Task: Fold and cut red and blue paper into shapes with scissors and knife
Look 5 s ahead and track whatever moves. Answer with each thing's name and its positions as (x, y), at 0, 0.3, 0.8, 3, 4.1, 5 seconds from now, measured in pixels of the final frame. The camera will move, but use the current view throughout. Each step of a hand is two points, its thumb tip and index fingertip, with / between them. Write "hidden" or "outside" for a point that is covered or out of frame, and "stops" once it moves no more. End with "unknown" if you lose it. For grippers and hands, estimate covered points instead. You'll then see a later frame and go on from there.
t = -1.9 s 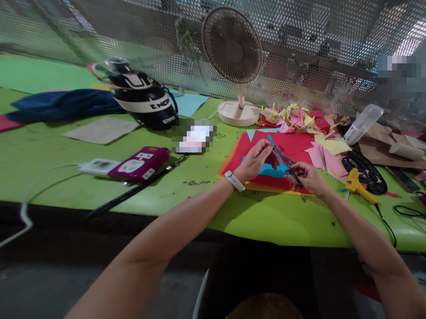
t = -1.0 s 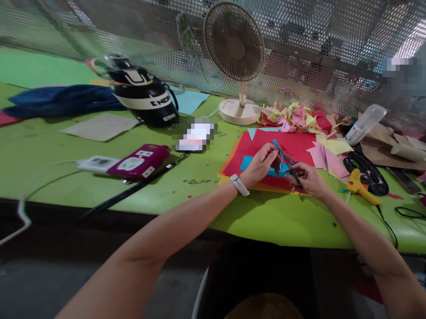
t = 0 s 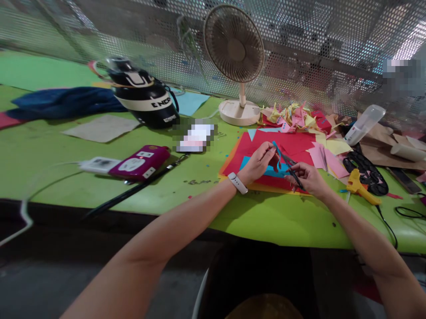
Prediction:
thin blue paper strip: (279, 153) (279, 153) (279, 154) (274, 149) (271, 146) (283, 161)
black-handled scissors: (292, 170) (292, 170) (292, 170) (312, 158) (317, 165) (317, 165)
left hand: (279, 148)/(275, 156) (278, 148)/(275, 156) (279, 148)/(275, 155) (267, 136)/(264, 143) (260, 130)/(259, 139) (284, 153)/(278, 158)
right hand: (283, 181)/(289, 173) (283, 181)/(289, 173) (283, 180)/(290, 172) (313, 165)/(311, 160) (289, 178)/(291, 178) (285, 177)/(284, 177)

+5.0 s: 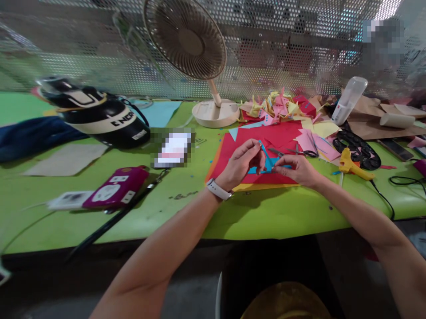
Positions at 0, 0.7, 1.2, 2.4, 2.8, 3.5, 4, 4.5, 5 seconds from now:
thin blue paper strip: (266, 155) (262, 157) (251, 145) (248, 180) (247, 183) (249, 181) (248, 179) (247, 181) (247, 162)
black-handled scissors: (303, 152) (303, 152) (303, 152) (303, 151) (298, 143) (288, 156) (289, 154) (288, 152) (283, 159)
left hand: (264, 146)/(260, 153) (260, 140)/(259, 145) (257, 136)/(254, 149) (268, 150)/(265, 153) (268, 150)/(265, 154) (265, 147)/(262, 148) (266, 148)/(264, 148) (257, 140)/(255, 142) (259, 149)/(255, 153)
right hand: (271, 171)/(272, 171) (268, 179)/(270, 180) (299, 162)/(307, 162) (307, 154)/(310, 155) (300, 148)/(300, 147) (297, 162)/(286, 157) (286, 162)/(290, 158) (284, 155)/(290, 155) (279, 166)/(289, 167)

